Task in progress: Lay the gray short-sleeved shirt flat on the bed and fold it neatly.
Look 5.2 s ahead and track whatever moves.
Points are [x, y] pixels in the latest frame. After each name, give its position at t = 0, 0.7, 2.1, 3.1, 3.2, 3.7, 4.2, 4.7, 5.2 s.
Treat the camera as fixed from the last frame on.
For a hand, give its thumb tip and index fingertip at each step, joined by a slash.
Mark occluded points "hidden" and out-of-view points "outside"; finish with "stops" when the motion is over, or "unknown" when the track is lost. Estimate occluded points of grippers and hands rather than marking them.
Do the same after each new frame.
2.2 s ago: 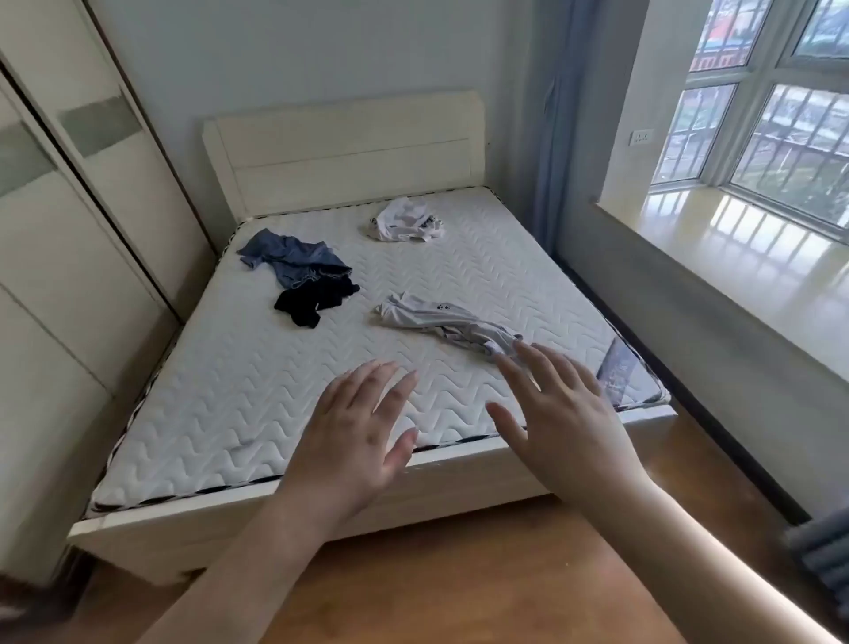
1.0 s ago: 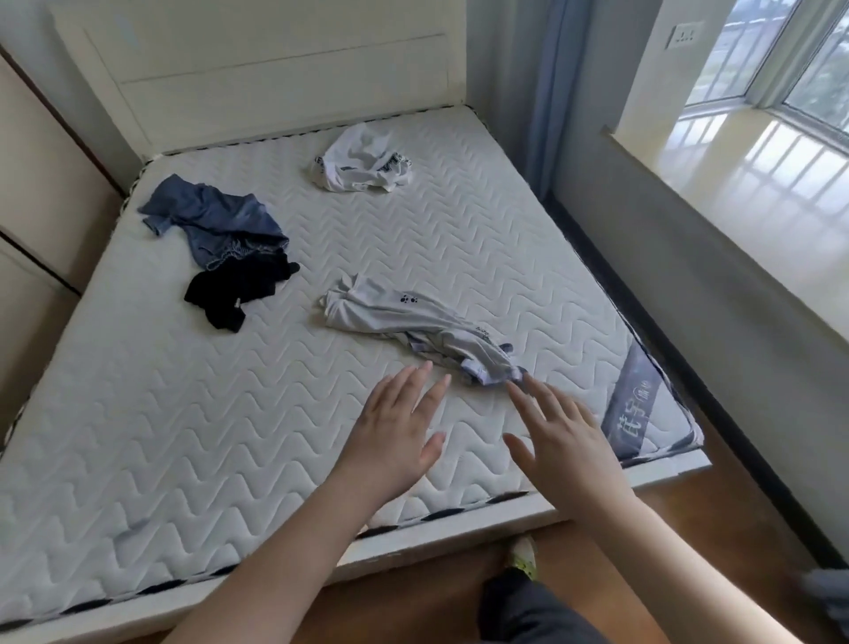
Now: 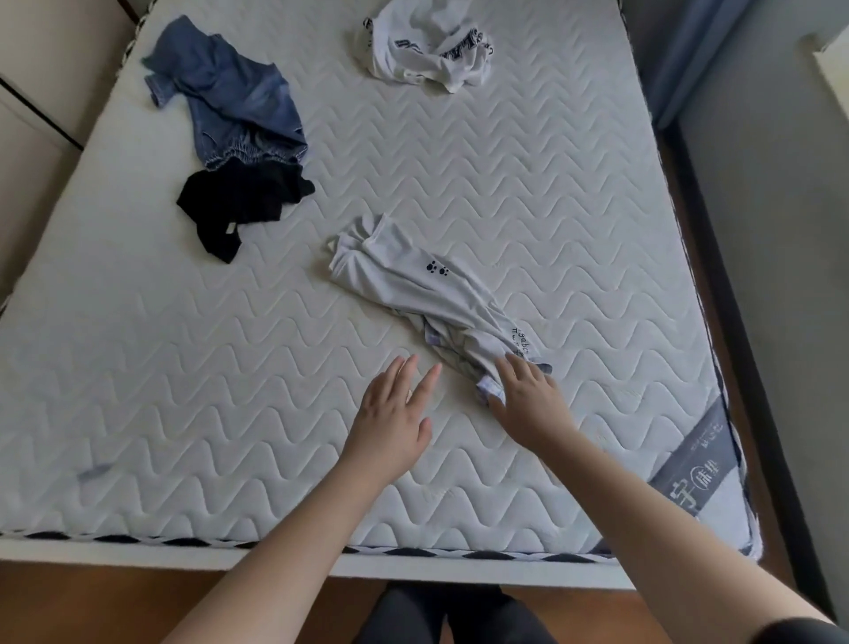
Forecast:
gray short-sleeved polo shirt: [435, 299] [435, 299] [461, 409] [466, 427] [466, 425] [471, 389] [478, 430] [483, 435] [489, 456]
left hand: [421, 428]/[429, 372] [433, 385]/[440, 347] [455, 465]/[449, 470] [392, 381]/[385, 379] [389, 377]/[386, 377] [429, 364]/[430, 363] [459, 430]/[442, 437] [396, 472]/[396, 467] [361, 492]/[353, 518]
right hand: [489, 392]/[497, 354] [481, 358]/[485, 318] [476, 404]/[480, 386] [431, 331]/[440, 320] [430, 330]/[427, 321] [443, 392]/[426, 381] [456, 393]/[459, 391] [545, 427]/[540, 428] [624, 486]/[614, 471]

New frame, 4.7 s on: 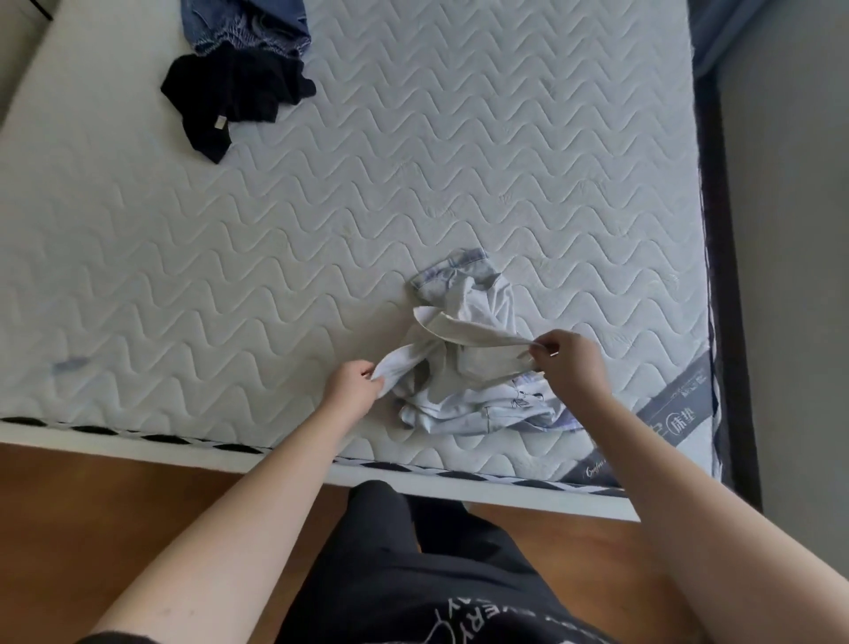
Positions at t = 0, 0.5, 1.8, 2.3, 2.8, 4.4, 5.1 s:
gray short-sleeved polo shirt: [471, 359] [474, 375] [452, 424] [474, 404] [466, 290] [449, 260] outside
left hand: [380, 381]/[381, 377] [344, 393]/[334, 417] [197, 422]/[212, 413] [295, 319]/[310, 310] [237, 94]/[252, 77] [268, 264]/[271, 263] outside
right hand: [537, 347]/[531, 349] [608, 406]/[600, 393] [705, 559]/[687, 525] [693, 447]/[685, 428] [798, 198]/[791, 192] [605, 360]/[609, 363] outside

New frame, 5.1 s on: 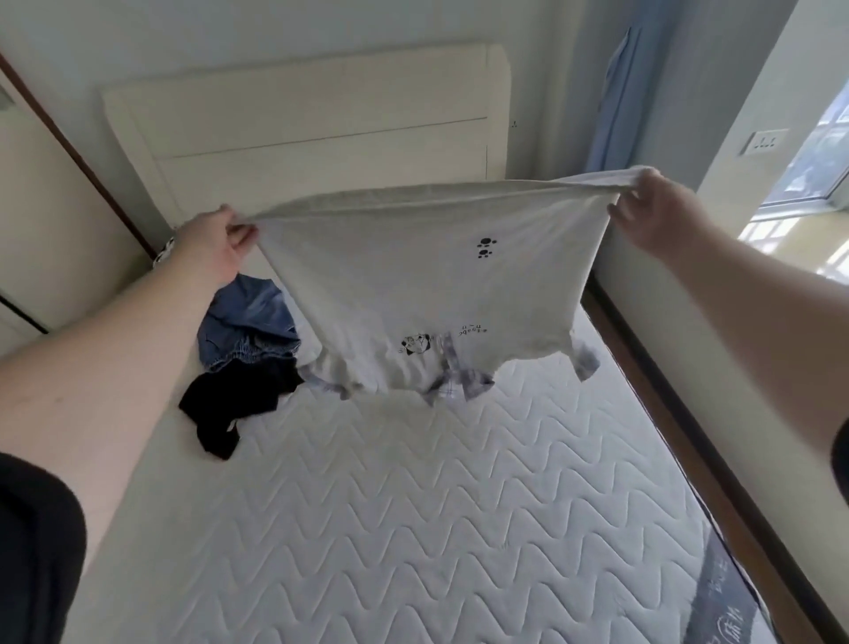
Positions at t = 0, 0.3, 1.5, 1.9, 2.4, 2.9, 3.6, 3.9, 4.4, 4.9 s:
gray short-sleeved polo shirt: [431, 285] [432, 292] [480, 557] [476, 558] [477, 556] [477, 556] [477, 556] [477, 556] [477, 556] [483, 543]
left hand: [231, 209]/[236, 211] [252, 262]/[260, 265] outside outside outside outside [344, 639]/[344, 600] [331, 563]/[336, 535] [351, 497]/[355, 477] [354, 459]/[357, 450]
right hand: [621, 199]/[619, 192] [640, 251]/[638, 245] outside outside outside outside [469, 599]/[473, 554] [428, 534]/[435, 498] [406, 491]/[416, 462] [384, 482]/[388, 454]

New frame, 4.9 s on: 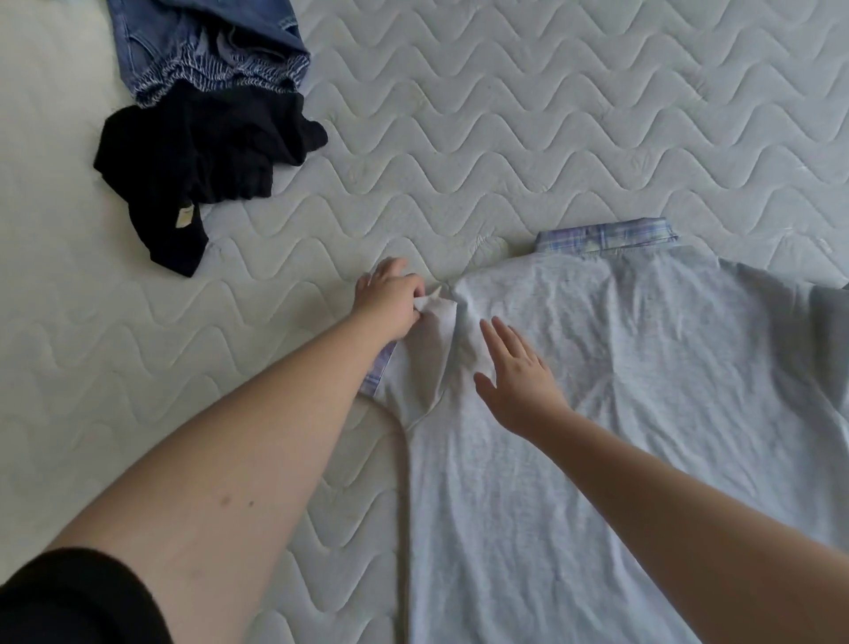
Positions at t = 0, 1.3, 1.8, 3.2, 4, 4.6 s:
gray short-sleeved polo shirt: [617, 465] [623, 475] [627, 479] [598, 474] [592, 466] [591, 464]
left hand: [415, 310]/[420, 293] [359, 346]/[353, 361] [331, 370]/[330, 377] [481, 330]/[479, 292] [483, 332]/[489, 304] [479, 328]/[482, 308]
right hand: [476, 368]/[486, 315] [384, 435]/[364, 400] [390, 470]/[362, 438] [554, 219]/[563, 218] [537, 217]/[551, 215] [554, 233]/[551, 209]

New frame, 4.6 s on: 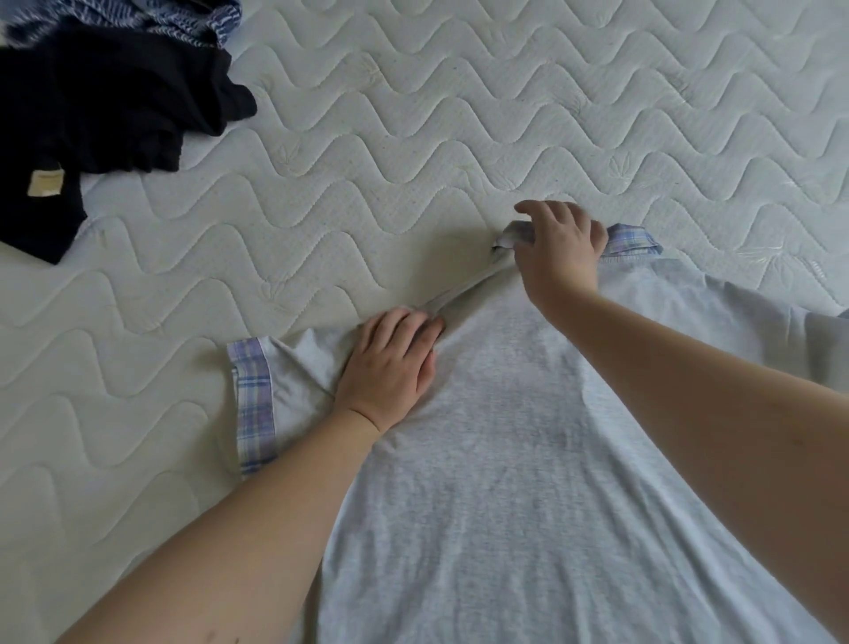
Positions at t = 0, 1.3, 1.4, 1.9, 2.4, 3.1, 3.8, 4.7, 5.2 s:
gray short-sleeved polo shirt: [557, 511] [571, 529] [572, 525] [584, 535] [583, 547] [584, 582] [585, 593] [591, 591] [590, 608]
left hand: [429, 345]/[433, 321] [499, 259]/[490, 257] [491, 247]/[491, 246] [393, 325]/[355, 316] [253, 366]/[244, 368] [298, 437]/[310, 428] [247, 416]/[223, 422] [285, 365]/[263, 337] [271, 370]/[260, 343]
right hand: [521, 234]/[518, 206] [480, 354]/[494, 331] [476, 353]/[491, 316] [467, 353]/[484, 305] [272, 460]/[293, 400] [362, 497]/[372, 452] [322, 462]/[358, 469] [340, 467]/[349, 480] [340, 462]/[350, 481]

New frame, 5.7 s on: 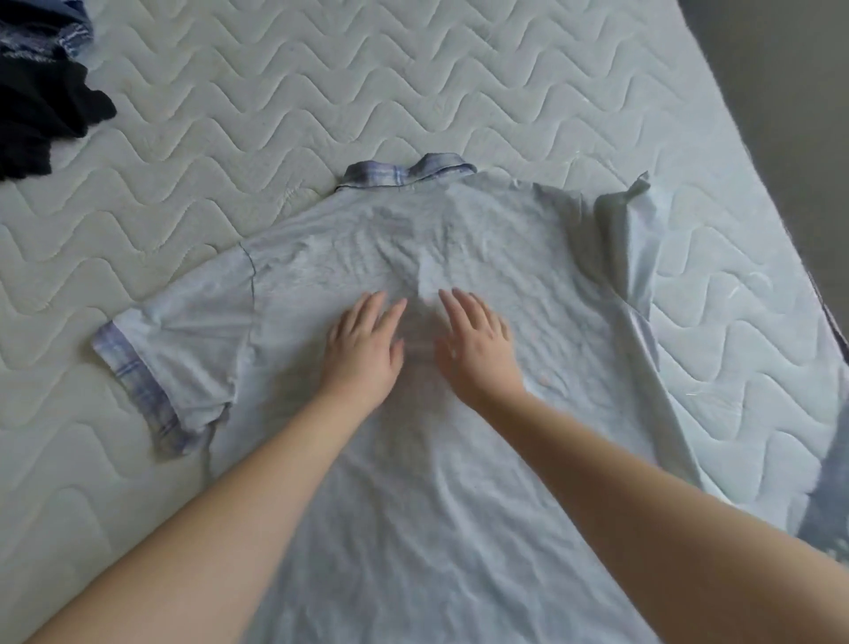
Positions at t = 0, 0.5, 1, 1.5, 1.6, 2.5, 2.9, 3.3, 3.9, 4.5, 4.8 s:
gray short-sleeved polo shirt: [444, 458] [444, 458] [441, 424] [438, 427] [451, 421] [441, 420] [436, 425] [457, 436] [443, 456] [443, 440] [448, 436]
left hand: [398, 341]/[398, 298] [589, 315]/[566, 262] [597, 300]/[566, 254] [593, 296]/[568, 256] [594, 300]/[576, 258] [591, 313]/[580, 273] [596, 311]/[578, 270] [676, 323]/[637, 283] [636, 350]/[650, 344] [646, 352]/[643, 339] [672, 344]/[660, 335]
right hand: [440, 339]/[447, 295] [657, 266]/[666, 237] [626, 263]/[638, 266] [703, 314]/[717, 319] [705, 283]/[725, 270] [606, 198]/[613, 199] [657, 261]/[675, 248] [721, 254]/[724, 272] [703, 342]/[727, 356] [724, 252]/[723, 238] [730, 254]/[742, 240]

